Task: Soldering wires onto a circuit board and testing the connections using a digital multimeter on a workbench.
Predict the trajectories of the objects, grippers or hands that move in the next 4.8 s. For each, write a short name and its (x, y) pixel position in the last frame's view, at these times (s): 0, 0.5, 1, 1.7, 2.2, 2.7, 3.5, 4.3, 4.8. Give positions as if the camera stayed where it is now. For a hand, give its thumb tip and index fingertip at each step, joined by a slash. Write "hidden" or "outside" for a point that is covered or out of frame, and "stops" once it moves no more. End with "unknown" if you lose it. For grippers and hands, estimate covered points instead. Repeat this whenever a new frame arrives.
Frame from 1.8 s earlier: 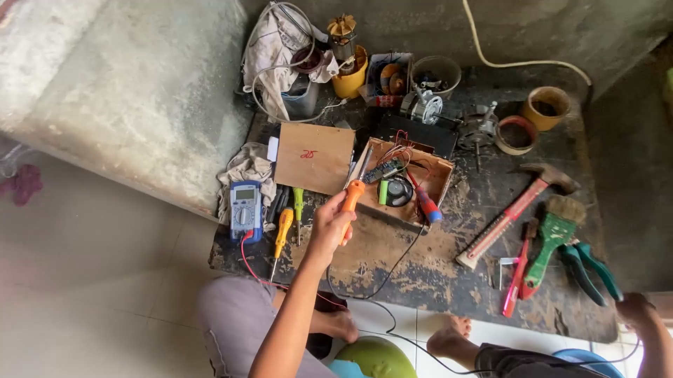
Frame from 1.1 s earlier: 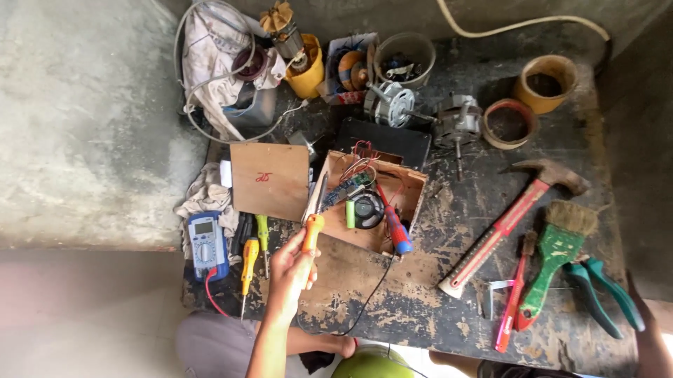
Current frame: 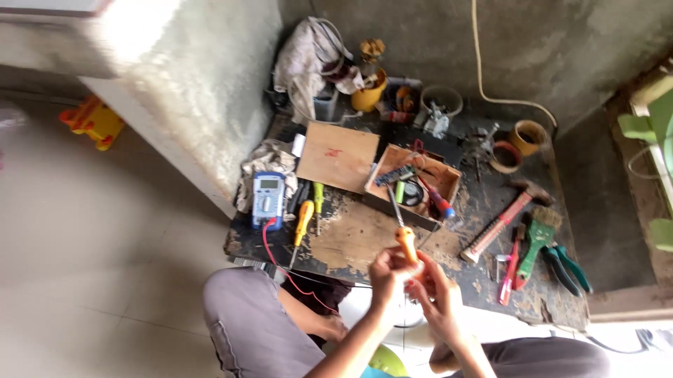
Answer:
orange soldering iron: (406, 240) (499, 219) (506, 221) (563, 227) (578, 226) (561, 228) (517, 223) (493, 212) (496, 227)
red and blue screwdriver: (439, 201) (439, 201) (439, 201) (447, 199) (479, 182) (493, 213) (500, 226) stops
left hand: (419, 265)/(410, 250) (389, 214)/(386, 195) (419, 216)/(429, 205) (441, 202)/(446, 193) (481, 187)/(478, 188) (486, 219)/(485, 221) (384, 217)/(388, 210) (380, 200)/(379, 192) (385, 202)/(380, 197)
right hand: (412, 282)/(416, 254) (501, 250)/(496, 240) (505, 255)/(498, 245) (602, 254)/(600, 230) (613, 250)/(604, 229) (599, 245)/(577, 225) (551, 229)/(530, 219) (525, 218)/(506, 208) (534, 233)/(511, 221)

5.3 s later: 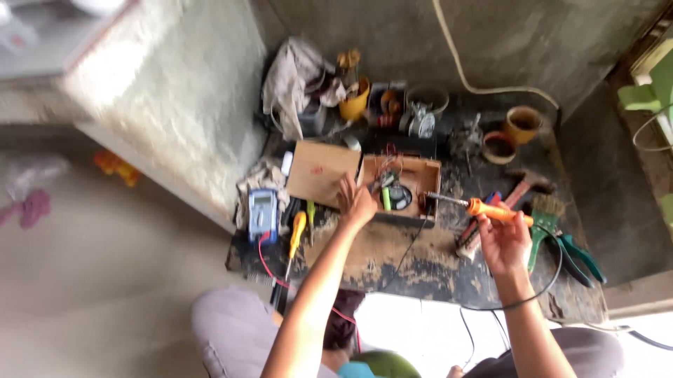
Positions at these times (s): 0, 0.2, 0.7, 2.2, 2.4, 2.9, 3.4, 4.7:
orange soldering iron: (487, 211) (479, 209) (474, 207) (443, 202) stops
left hand: (370, 199)/(365, 197) (371, 200)/(364, 196) (376, 203)/(365, 192) (376, 180)/(378, 171) (376, 182)/(376, 173) (376, 182)/(376, 172) (378, 181)/(377, 171) (382, 187)/(382, 179)
right hand: (521, 212)/(501, 204) (514, 213)/(495, 203) (508, 213)/(489, 203) (467, 214)/(463, 203) (462, 214)/(460, 203) (464, 213)/(462, 201) (459, 214)/(458, 202) (455, 213)/(457, 203)

